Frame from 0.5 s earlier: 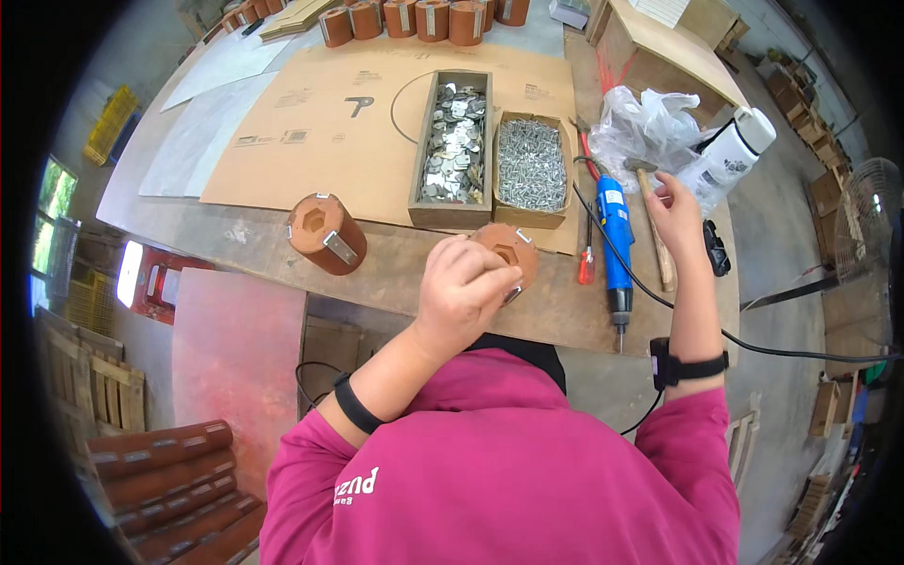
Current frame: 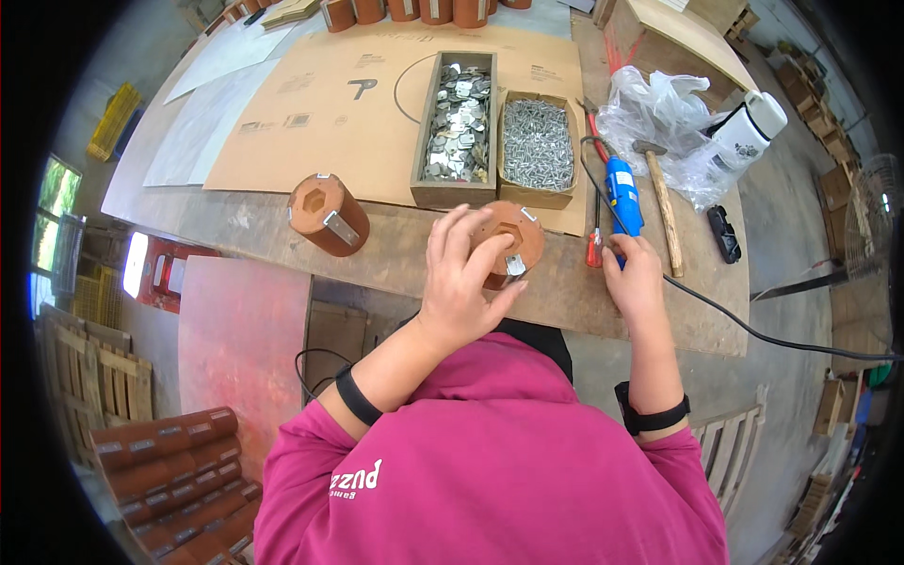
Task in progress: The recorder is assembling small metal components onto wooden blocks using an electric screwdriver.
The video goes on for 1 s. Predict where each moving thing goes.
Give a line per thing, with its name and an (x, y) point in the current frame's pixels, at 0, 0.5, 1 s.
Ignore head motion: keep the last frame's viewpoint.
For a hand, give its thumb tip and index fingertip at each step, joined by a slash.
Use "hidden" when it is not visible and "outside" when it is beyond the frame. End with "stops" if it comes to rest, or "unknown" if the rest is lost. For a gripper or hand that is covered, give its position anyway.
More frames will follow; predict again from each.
right hand: (608, 253)/(615, 239) (618, 239)/(645, 205) (616, 235)/(648, 211)

